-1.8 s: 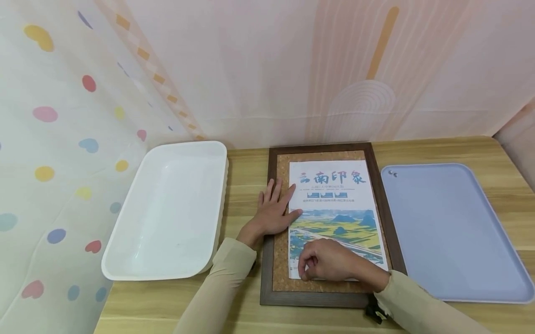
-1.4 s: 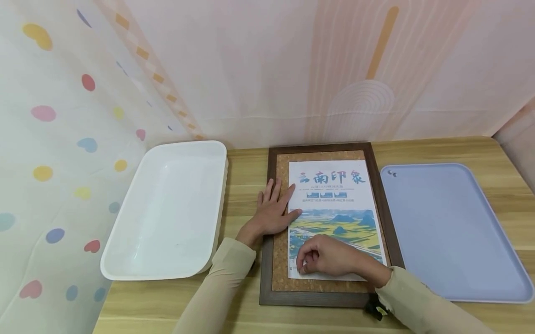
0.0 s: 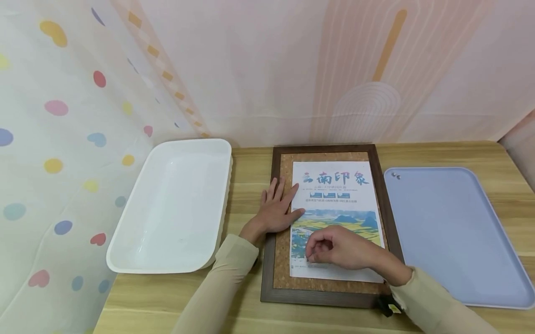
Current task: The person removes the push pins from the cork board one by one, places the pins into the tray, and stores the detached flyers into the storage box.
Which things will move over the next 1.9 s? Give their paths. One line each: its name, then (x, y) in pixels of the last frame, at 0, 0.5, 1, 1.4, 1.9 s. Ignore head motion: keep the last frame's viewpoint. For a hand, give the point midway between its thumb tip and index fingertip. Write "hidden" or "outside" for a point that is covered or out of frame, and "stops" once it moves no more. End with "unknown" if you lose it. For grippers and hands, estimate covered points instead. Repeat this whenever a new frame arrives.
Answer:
silver push pin: (308, 260) (316, 251) (322, 242) (327, 236) (343, 223)
right hand: (295, 258) (302, 249) (308, 242) (315, 233) (331, 222)

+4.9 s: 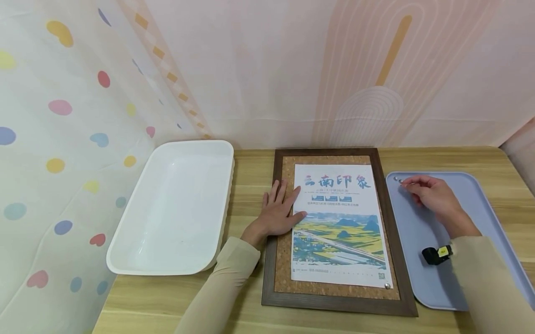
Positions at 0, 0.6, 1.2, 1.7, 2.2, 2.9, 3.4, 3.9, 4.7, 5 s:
right hand: (387, 185) (384, 187) (384, 187) (384, 187) (384, 186) (388, 191) (385, 198) (376, 217) (367, 247) (364, 255)

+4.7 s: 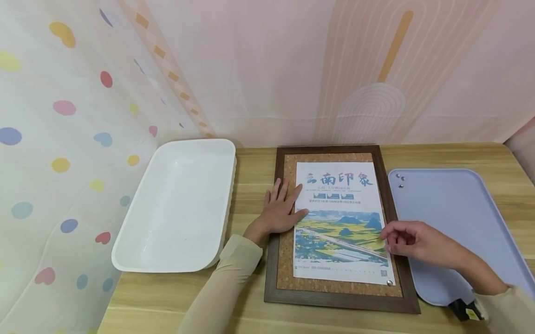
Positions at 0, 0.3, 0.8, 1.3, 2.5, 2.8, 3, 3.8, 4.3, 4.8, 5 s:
right hand: (369, 244) (366, 252) (368, 268) (371, 277) (373, 282) stops

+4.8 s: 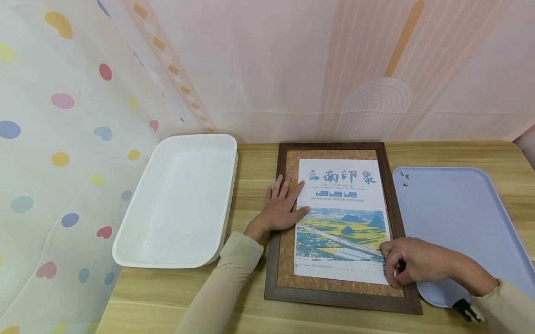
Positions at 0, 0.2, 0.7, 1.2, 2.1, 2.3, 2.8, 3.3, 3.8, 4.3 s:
silver push pin: (395, 284) (394, 284) (395, 283) (395, 283) (398, 284) (400, 284) (402, 285) (402, 285) (398, 278) (392, 267)
right hand: (377, 285) (377, 285) (378, 284) (378, 284) (381, 284) (383, 283) (385, 284) (386, 284) (381, 275) (375, 264)

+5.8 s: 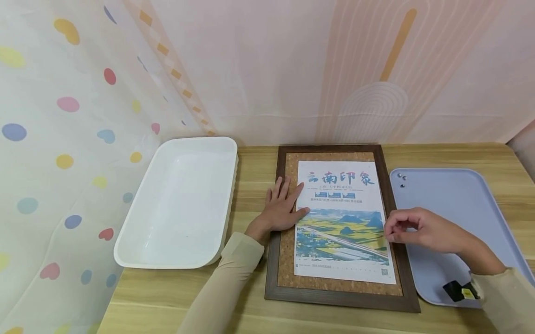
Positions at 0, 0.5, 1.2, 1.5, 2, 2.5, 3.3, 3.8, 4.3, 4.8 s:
silver push pin: (388, 238) (395, 226) (403, 213) (412, 204) (419, 192) (417, 185) (411, 186) stops
right hand: (375, 237) (381, 223) (390, 212) (398, 203) (407, 190) (403, 184) (399, 184) stops

